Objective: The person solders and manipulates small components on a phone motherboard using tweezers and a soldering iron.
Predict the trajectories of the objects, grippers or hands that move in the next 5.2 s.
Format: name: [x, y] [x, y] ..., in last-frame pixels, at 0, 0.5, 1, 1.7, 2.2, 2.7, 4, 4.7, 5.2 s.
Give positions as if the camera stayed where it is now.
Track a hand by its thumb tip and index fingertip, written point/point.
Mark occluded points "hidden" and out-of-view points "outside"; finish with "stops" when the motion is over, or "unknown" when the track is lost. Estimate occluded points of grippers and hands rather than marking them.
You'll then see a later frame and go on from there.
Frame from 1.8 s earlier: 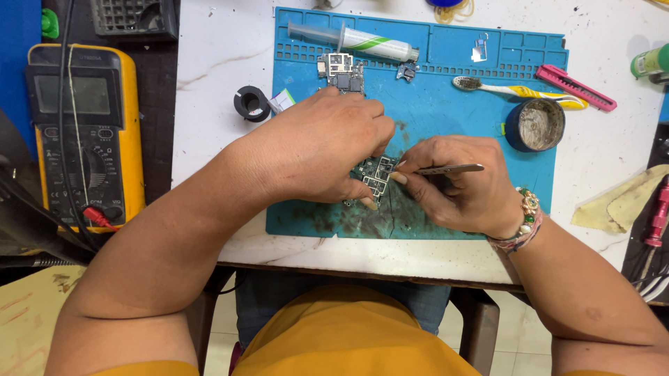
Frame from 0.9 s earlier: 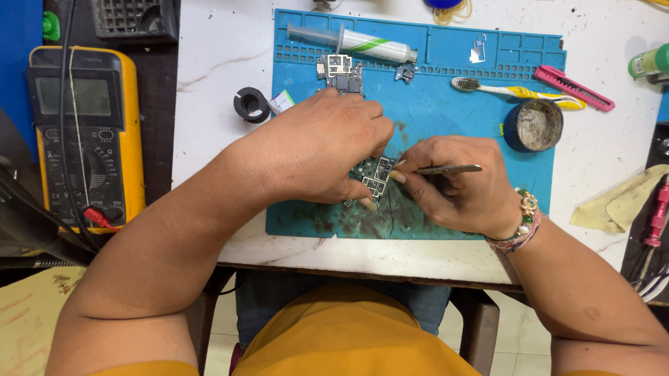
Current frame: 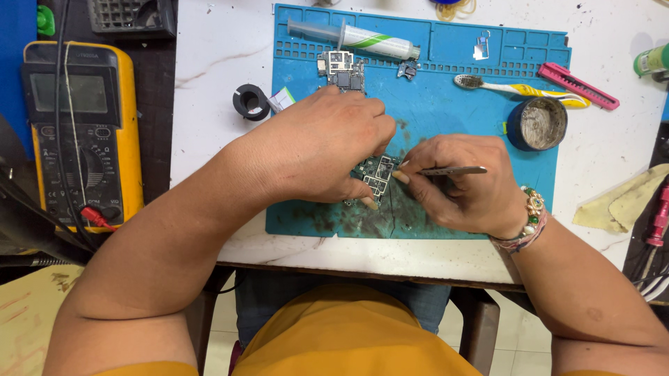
left hand: [367, 208]/[366, 151] [368, 210]/[365, 151] [368, 210]/[364, 153] [368, 209]/[365, 152] [368, 210]/[365, 153] [369, 208]/[368, 151] [350, 189]/[372, 145] stops

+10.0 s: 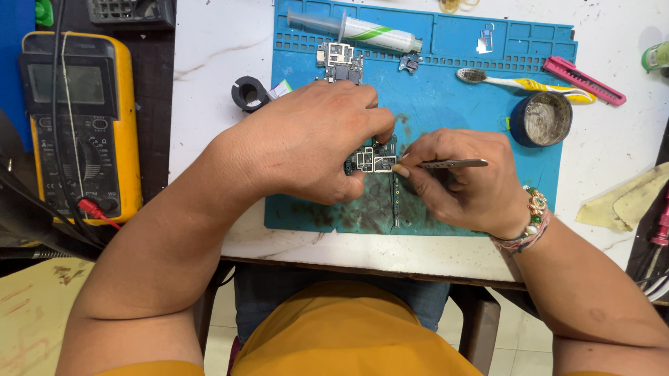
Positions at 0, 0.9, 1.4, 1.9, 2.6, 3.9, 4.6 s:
left hand: [353, 179]/[375, 139] [352, 178]/[371, 139] [372, 70]/[375, 16] [370, 37]/[356, 13] [363, 174]/[378, 134] [360, 179]/[376, 139] [358, 180]/[376, 140]

